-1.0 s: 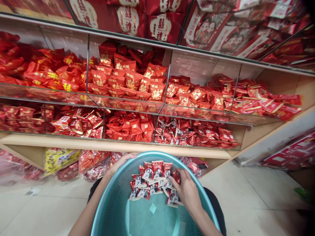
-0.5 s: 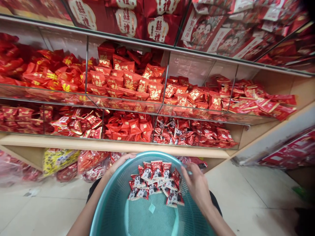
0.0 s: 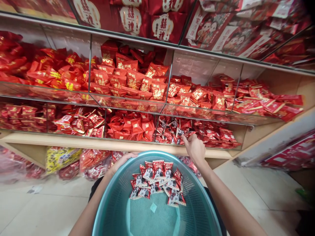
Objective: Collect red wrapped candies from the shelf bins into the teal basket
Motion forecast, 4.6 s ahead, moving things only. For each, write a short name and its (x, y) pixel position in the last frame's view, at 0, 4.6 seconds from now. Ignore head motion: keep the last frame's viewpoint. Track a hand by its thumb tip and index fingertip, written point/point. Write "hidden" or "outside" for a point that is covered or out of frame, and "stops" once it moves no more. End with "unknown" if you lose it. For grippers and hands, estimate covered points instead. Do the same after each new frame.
right hand: (184, 136)/(188, 140) (195, 140)/(194, 135)

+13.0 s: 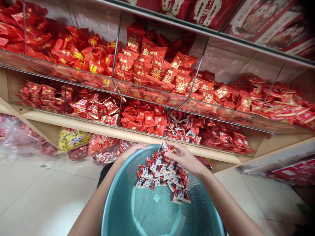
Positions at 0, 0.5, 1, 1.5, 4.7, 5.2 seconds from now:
teal plastic basket: (160, 195) (159, 192) (158, 190) (157, 188) (158, 194) (161, 189)
red and white wrapped candy: (166, 149) (150, 162) (146, 160) (148, 163) hidden hidden
left hand: (146, 149)/(152, 148) (145, 149)/(151, 148) (145, 148)/(151, 147) (144, 149)/(151, 147) (137, 164)/(141, 152) (144, 156)/(148, 149)
right hand: (166, 154)/(164, 144) (151, 171)/(146, 163) (148, 166)/(144, 161) (149, 165)/(146, 163) unknown

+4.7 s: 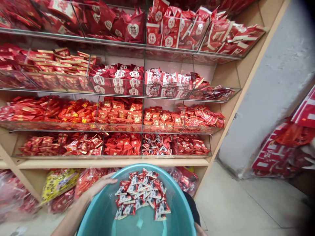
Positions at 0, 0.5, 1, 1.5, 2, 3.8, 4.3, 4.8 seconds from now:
teal plastic basket: (138, 206) (143, 203) (145, 204) (149, 199) (155, 191) (179, 188) (187, 230) outside
red wrapped candy: hidden hidden hidden hidden (204, 118) (179, 188) stops
left hand: (118, 181)/(123, 173) (126, 176)/(130, 171) (124, 176)/(129, 171) (128, 174)/(132, 170) (133, 172)/(137, 168) unknown

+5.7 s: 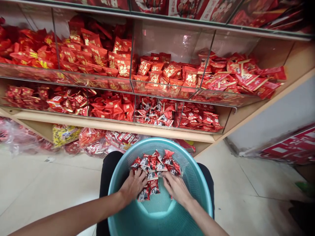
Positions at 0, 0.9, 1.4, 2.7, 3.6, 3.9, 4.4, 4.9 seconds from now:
red and white wrapped candy: hidden hidden (160, 187) (159, 200) (160, 178) hidden hidden hidden
left hand: (142, 186)/(148, 178) (147, 178)/(149, 174) (152, 183)/(151, 174) (150, 209)/(156, 186) (156, 181)/(161, 172) (152, 151)/(152, 144) (149, 138)/(147, 136) (145, 140)/(144, 137)
right hand: (166, 178)/(161, 176) (155, 191)/(156, 179) (166, 195)/(163, 184) (177, 161)/(176, 156) (178, 161)/(176, 158) (176, 161)/(175, 158) (178, 160)/(178, 156) (175, 186)/(177, 178)

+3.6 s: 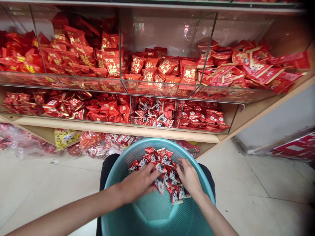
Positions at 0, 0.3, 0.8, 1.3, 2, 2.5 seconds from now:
red and white wrapped candy: (175, 195) (175, 195) (175, 195) (175, 196) (159, 211) (157, 215)
red and white wrapped candy: hidden hidden hidden hidden (161, 187) (157, 193)
left hand: (154, 188)/(160, 177) (151, 154)/(151, 147) (147, 141)/(145, 138) (144, 143)/(143, 139) stops
right hand: (179, 165)/(177, 161) (177, 165)/(176, 161) (179, 163)/(179, 159) (176, 191)/(179, 183) (161, 226)/(156, 191) (166, 230)/(155, 205)

